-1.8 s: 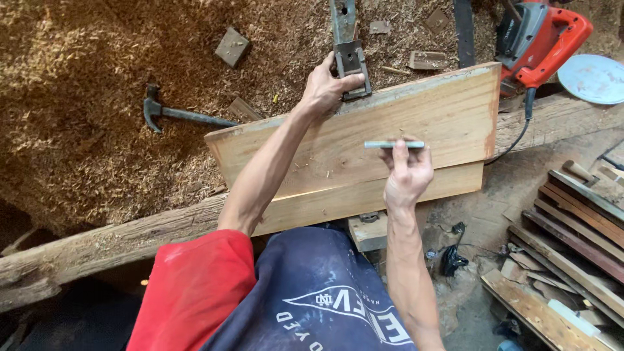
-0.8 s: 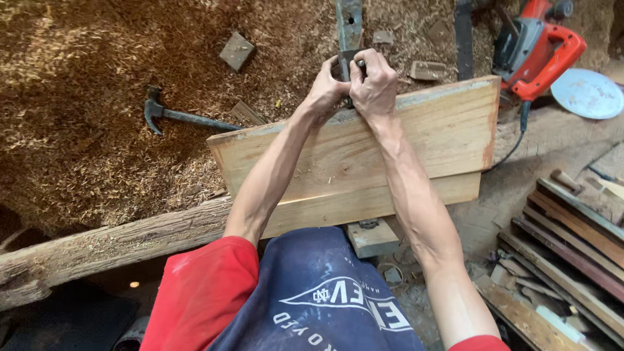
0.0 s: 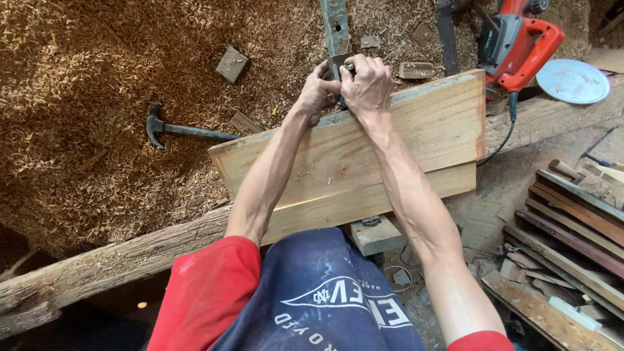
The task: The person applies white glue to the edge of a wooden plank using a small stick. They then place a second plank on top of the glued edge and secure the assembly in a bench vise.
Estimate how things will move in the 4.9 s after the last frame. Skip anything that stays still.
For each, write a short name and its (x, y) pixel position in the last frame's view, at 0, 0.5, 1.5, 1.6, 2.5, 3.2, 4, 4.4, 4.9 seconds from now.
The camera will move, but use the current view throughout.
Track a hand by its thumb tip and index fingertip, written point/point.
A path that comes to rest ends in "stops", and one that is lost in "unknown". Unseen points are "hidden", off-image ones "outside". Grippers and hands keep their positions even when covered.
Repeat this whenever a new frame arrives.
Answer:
metal pin: (349, 67) (349, 69) (343, 62) (342, 62) (432, 31) stops
sliding metal clamp jaw: (338, 74) (341, 81) (336, 77) (338, 77) (338, 111) stops
narrow wooden plank: (361, 203) (361, 203) (361, 203) (361, 203) (361, 203) (354, 228) (357, 223) (359, 238) (370, 248)
left hand: (342, 90)/(334, 60) (343, 90)/(334, 61) (338, 89)/(340, 61) (338, 89)/(337, 59) (305, 109)/(284, 82) (236, 217)/(216, 205) (233, 221)/(226, 215) (239, 240)/(237, 244) (236, 214)/(198, 209)
right hand: (345, 65)/(350, 64) (347, 66)/(352, 64) (342, 58)/(345, 63) (343, 57)/(348, 63) (404, 105)/(424, 85) (424, 175)/(439, 165) (419, 192)/(413, 181) (429, 190)/(424, 182) (410, 194)/(406, 178)

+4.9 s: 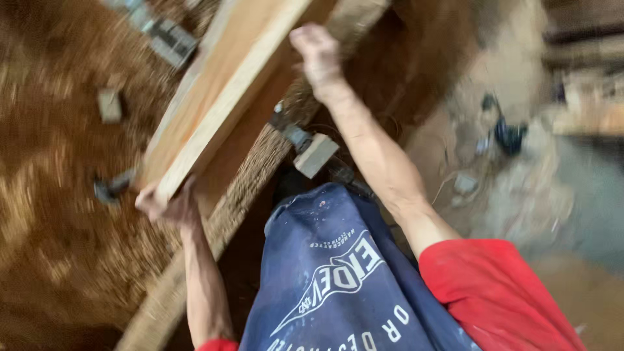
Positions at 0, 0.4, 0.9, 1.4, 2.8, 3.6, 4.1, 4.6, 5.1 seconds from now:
narrow wooden plank: (244, 93) (220, 63) (250, 5) stops
white plastic glue bucket: hidden (403, 219) (403, 219) (397, 225) (207, 266) (137, 182) (148, 175) stops
left hand: (194, 176)/(157, 187) (147, 200)/(113, 208) (157, 198)/(136, 186) (344, 247)/(338, 243) (202, 232)/(179, 217) (136, 219)/(142, 206) (146, 213)/(148, 212) (198, 217)/(211, 209) (168, 281)/(181, 267)
right hand: (299, 38)/(296, 33) (210, 85)/(209, 86) (164, 140)/(154, 106) (378, 214)/(374, 220) (250, 311)/(233, 257) (147, 237)/(131, 237) (119, 158)/(113, 154) (189, 192)/(195, 191) (157, 267)/(153, 259)

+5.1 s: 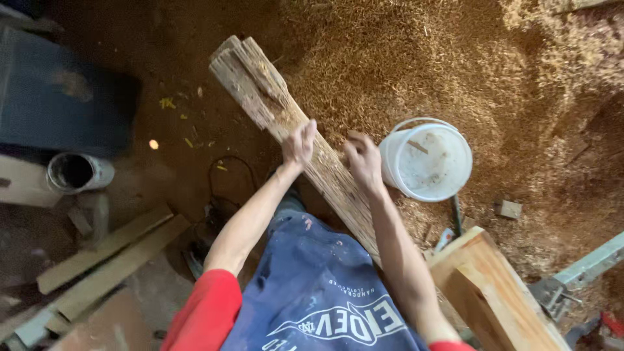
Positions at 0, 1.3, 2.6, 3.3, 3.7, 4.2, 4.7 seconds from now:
long thin wood strip: hidden hidden outside outside outside (400, 10) (333, 40)
flat wooden spreader stick: hidden hidden hidden hidden outside (439, 43) (383, 54)
left hand: (313, 124)/(312, 127) (302, 118)/(301, 117) (329, 139)/(325, 128) (320, 133)/(315, 129) (317, 147)/(312, 141) (335, 90)/(329, 84) (347, 48)/(356, 55)
right hand: (346, 145)/(351, 133) (372, 17)/(374, 15) outside outside outside (495, 29)/(501, 28) (406, 79)/(397, 83)

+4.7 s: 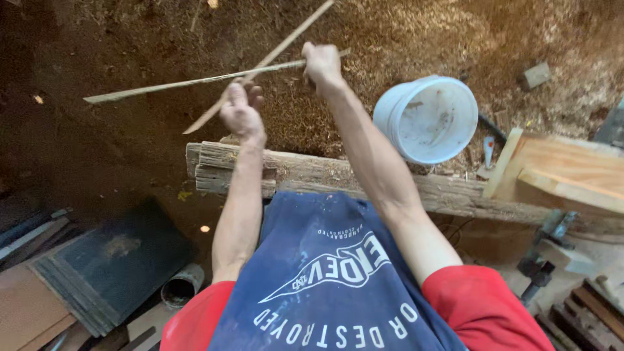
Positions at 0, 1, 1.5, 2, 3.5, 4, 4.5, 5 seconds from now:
narrow wooden plank: (585, 195) (585, 195) (585, 195) (585, 195) (581, 198) (568, 193) (559, 193) (562, 191)
flat wooden spreader stick: (268, 59) (447, 187) (449, 180) (452, 146) (576, 213) (575, 201) (564, 205) (563, 205)
pointed wooden stick piece: hidden (335, 173) (366, 195) (326, 85) (364, 97) stops
left hand: (233, 84)/(247, 81) (405, 181)/(397, 177) (430, 169)/(426, 170) (379, 57)/(365, 37) (488, 169)/(508, 160) (482, 169)/(502, 162) stops
right hand: (310, 50)/(306, 60) (402, 183)/(404, 180) (453, 180)/(445, 175) (459, 160)/(453, 151) (570, 229)/(567, 224) (561, 213)/(566, 213) (554, 219)/(557, 218) (553, 220)/(555, 218)

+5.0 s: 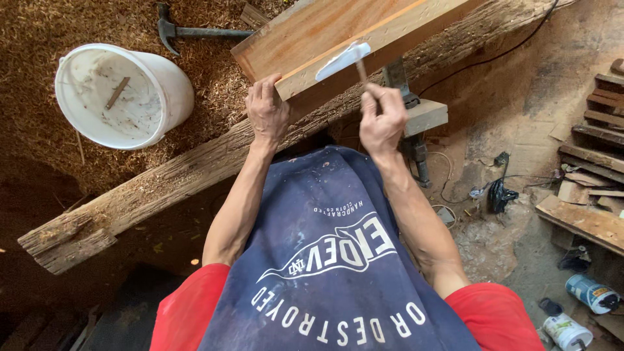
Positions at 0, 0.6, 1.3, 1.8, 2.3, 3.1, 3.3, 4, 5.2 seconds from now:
narrow wooden plank: (395, 33) (362, 50) (388, 48) (388, 48) (388, 39) (386, 39) (385, 41) (438, 26) (304, 30)
flat wooden spreader stick: (361, 68) (295, 108) (326, 94) (333, 85) (321, 86) (293, 103) (285, 115) (392, 56) hidden
left hand: (275, 96)/(277, 75) (276, 93)/(275, 78) (281, 92)/(281, 77) (283, 94)/(283, 77) (282, 94)/(282, 76) (283, 94)/(279, 77) (284, 92)/(282, 76) (277, 104)/(277, 78) (290, 98)/(282, 82)
right hand: (364, 94)/(367, 89) (309, 126)/(310, 119) (335, 112)/(337, 107) (339, 108)/(341, 100) (331, 110)/(333, 103) (305, 122)/(305, 113) (306, 125)/(306, 118) (392, 81)/(395, 74) (136, 91)/(142, 92)

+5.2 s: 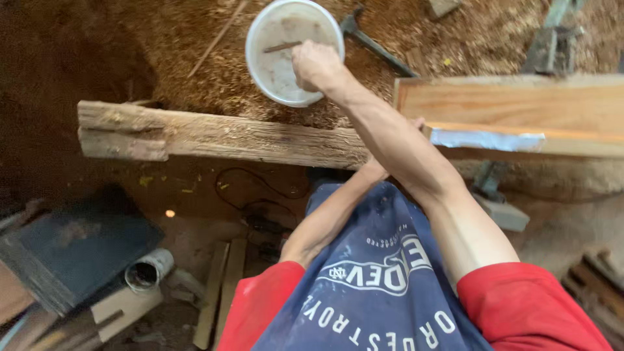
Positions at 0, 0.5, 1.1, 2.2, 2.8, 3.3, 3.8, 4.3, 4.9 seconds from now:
narrow wooden plank: (556, 146) (520, 159) (498, 153) (511, 163) (501, 159) (506, 166) (507, 162) (510, 154) (521, 159)
flat wooden spreader stick: hidden (489, 160) (539, 179) (451, 169) (418, 171) (432, 173) (533, 166) (541, 163) (527, 174)
left hand: (418, 148)/(419, 132) (398, 150)/(409, 129) (395, 140)/(399, 125) (391, 147)/(406, 130) (386, 147)/(400, 130) (386, 151)/(403, 133) (393, 149)/(406, 132) (405, 146)/(400, 124) (406, 148)/(409, 134)
right hand: (313, 64)/(313, 66) (490, 182)/(486, 176) (524, 195)/(530, 192) (453, 187)/(455, 182) (421, 190)/(425, 184) (429, 189)/(428, 186) (536, 182)/(531, 178) (536, 185)/(537, 178) (530, 194)/(535, 189)

